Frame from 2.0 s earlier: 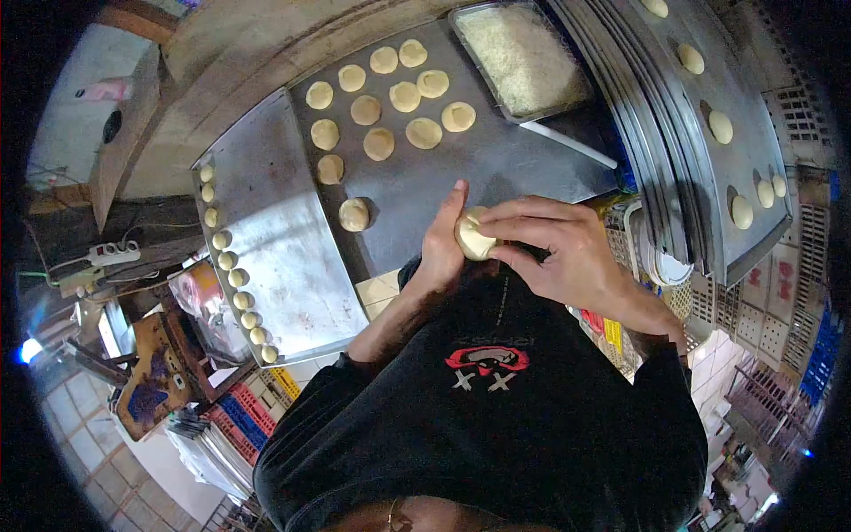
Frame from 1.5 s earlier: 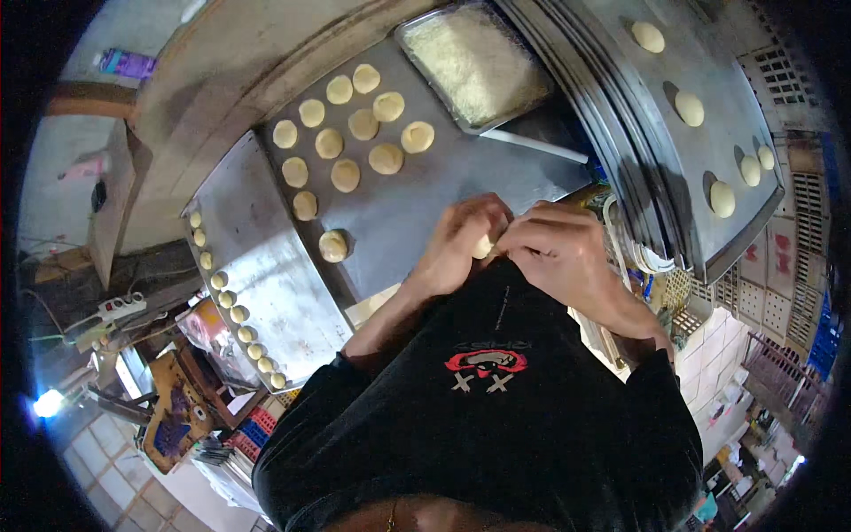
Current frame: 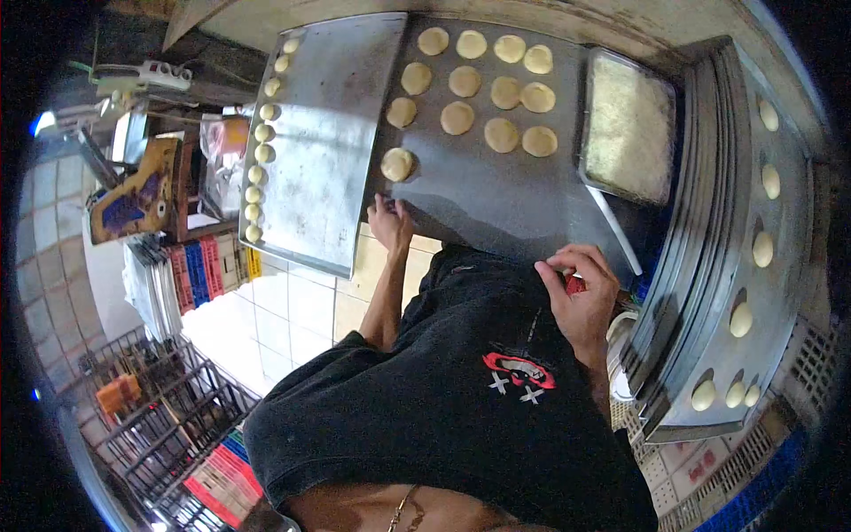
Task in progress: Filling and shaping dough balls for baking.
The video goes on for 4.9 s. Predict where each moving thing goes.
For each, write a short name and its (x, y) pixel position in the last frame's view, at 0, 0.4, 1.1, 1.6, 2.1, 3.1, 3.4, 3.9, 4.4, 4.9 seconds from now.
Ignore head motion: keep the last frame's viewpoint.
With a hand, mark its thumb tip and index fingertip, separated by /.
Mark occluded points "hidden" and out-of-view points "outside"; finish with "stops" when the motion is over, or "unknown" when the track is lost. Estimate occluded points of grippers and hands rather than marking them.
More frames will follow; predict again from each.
pale dough piece: (396, 164) (403, 152) (474, 195) (460, 208) (476, 263) (476, 259) (455, 256) (479, 282) (559, 307) (744, 343)
left hand: (399, 197)/(380, 190) (398, 155)/(395, 149) (454, 217)/(451, 154) (445, 209)/(464, 171) (467, 259)/(491, 232) (473, 255)/(486, 225) (441, 218)/(482, 223) (510, 222)/(504, 260) (578, 258)/(562, 301) (733, 361)/(755, 339)
right hand: (546, 264)/(558, 262) (486, 243)/(498, 240) (484, 224)/(510, 203) (485, 252)/(501, 236) (478, 288)/(496, 270) (487, 275)/(487, 264) (464, 273)/(476, 268) (489, 300)/(492, 291) (560, 336)/(568, 334) (629, 376)/(636, 383)

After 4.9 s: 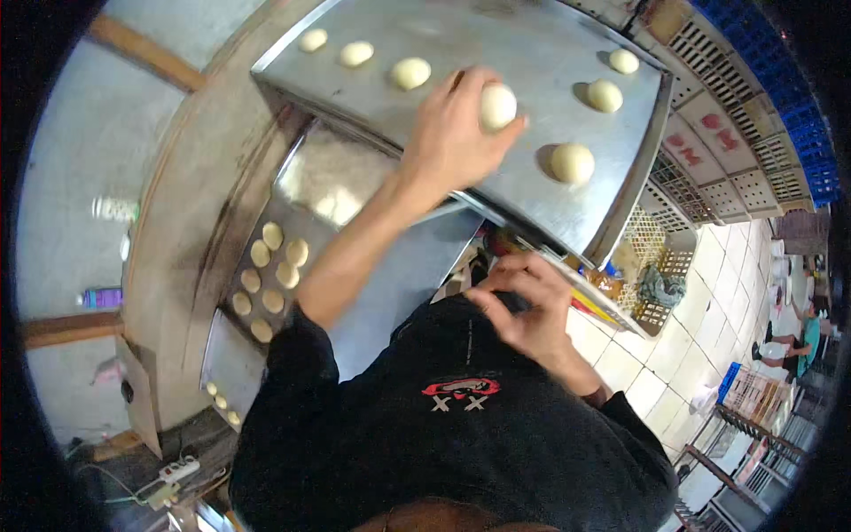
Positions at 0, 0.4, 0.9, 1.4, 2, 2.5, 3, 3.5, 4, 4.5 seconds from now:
pale dough piece: (496, 105) (531, 58) (537, 60) (533, 48) (529, 53) stops
pale dough piece: (287, 274) (287, 274) (287, 274) (287, 274) (287, 274) (287, 309) (230, 383) (217, 400) (202, 419) (216, 427)
left hand: (519, 120)/(493, 85) (540, 70)/(523, 46) (550, 84)/(539, 38) (565, 91)/(563, 57) (332, 282)/(317, 280) (325, 295)/(317, 297) (299, 342)/(296, 320) (286, 382)/(267, 348) (269, 376)/(267, 354) (274, 387)/(272, 364)
right hand: (476, 294)/(488, 285) (493, 290)/(503, 280) (469, 305)/(478, 291) (480, 302)/(487, 289) (436, 295)/(439, 285) (345, 338)/(345, 329) (321, 310)/(322, 307) (296, 363)/(280, 334) (306, 365)/(295, 348) (309, 380)/(295, 369)

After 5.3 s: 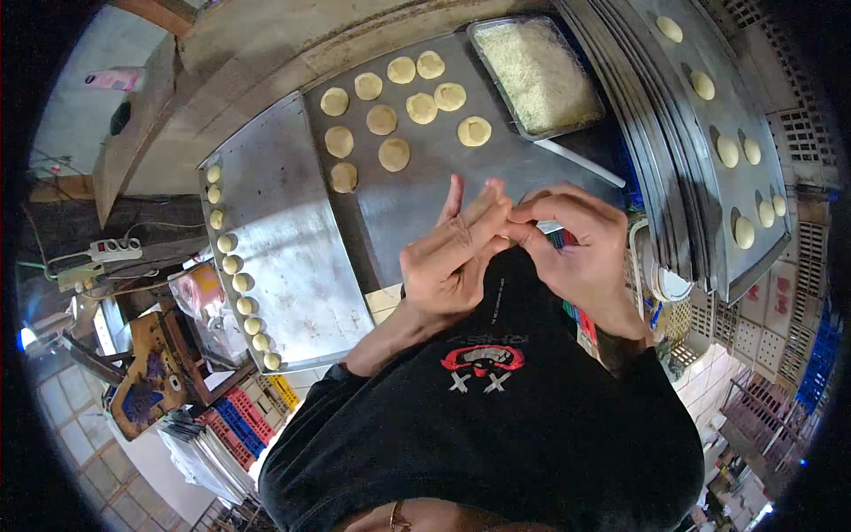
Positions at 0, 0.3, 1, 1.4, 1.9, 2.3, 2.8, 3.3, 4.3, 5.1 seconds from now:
pale dough piece: (483, 215) (486, 220) (490, 254) (500, 247) (542, 241) (606, 218) (768, 146) (757, 156) (768, 155) (768, 155)
pale dough piece: (473, 132) (473, 132) (473, 132) (473, 132) (473, 132) (473, 132) (473, 132) (473, 132) (473, 132) (498, 172)
left hand: (495, 235)/(506, 195) (488, 232)/(467, 182) (480, 191)/(506, 235) (494, 200)/(512, 227) (536, 190)/(560, 235) (635, 220)/(625, 218) (769, 160)/(770, 140) (762, 151)/(761, 147) (448, 166)/(439, 153) (459, 167)/(481, 158)
right hand: (506, 232)/(514, 217) (506, 234)/(505, 222) (512, 267)/(506, 250) (524, 259)/(524, 242) (575, 256)/(576, 240) (627, 242)/(637, 240) (632, 253)/(636, 250) (636, 259)/(640, 251) (553, 260)/(556, 251) (533, 180)/(523, 176)

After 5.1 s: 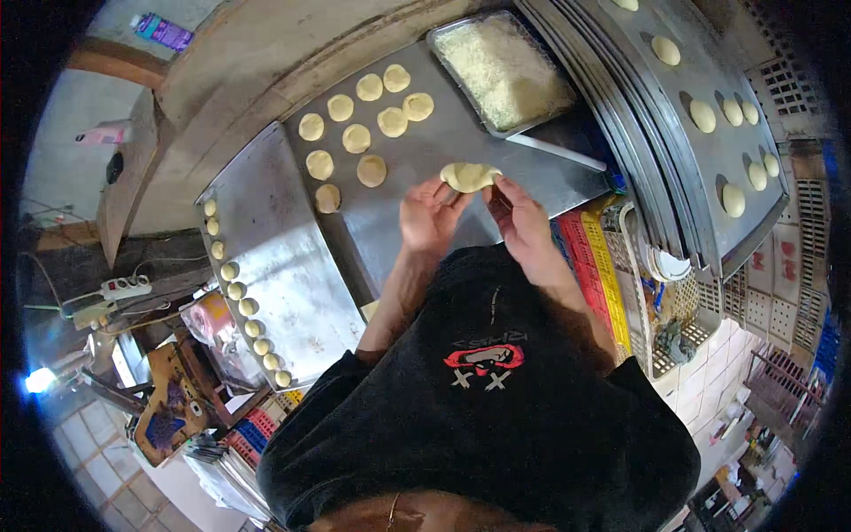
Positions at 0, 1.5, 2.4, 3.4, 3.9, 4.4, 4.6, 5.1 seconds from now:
pale dough piece: (469, 176) (479, 223) (462, 243) (454, 271) (452, 255) (467, 245) (483, 243) (536, 212)
left hand: (426, 178)/(448, 165) (479, 250)/(467, 203) (452, 248)/(459, 219) (430, 214)/(460, 243) (421, 213)/(456, 235) (440, 204)/(477, 223) (461, 195)/(485, 222) (539, 161)/(565, 206)
right hand: (500, 179)/(490, 176) (503, 239)/(496, 219) (479, 248)/(472, 236) (461, 282)/(452, 271) (469, 273)/(457, 262) (487, 264)/(484, 247) (508, 264)/(503, 251) (578, 225)/(574, 212)

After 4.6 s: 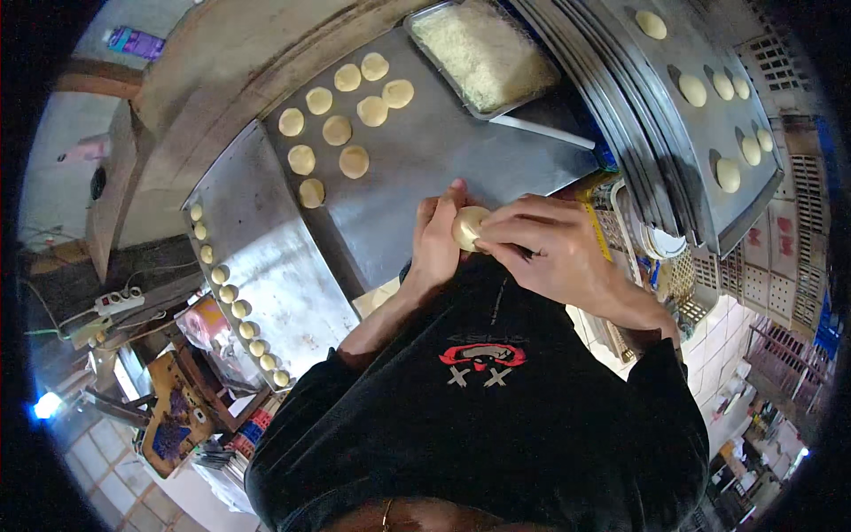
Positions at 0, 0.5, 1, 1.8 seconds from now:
pale dough piece: (471, 227) (540, 187) (678, 40) (676, 34)
left hand: (444, 178)/(471, 206) (523, 139)/(553, 186) (691, 61)/(687, 36) (666, 36)/(689, 34)
right hand: (496, 248)/(489, 235) (568, 205)/(564, 191) (602, 193)/(615, 189) (578, 201)/(583, 187)

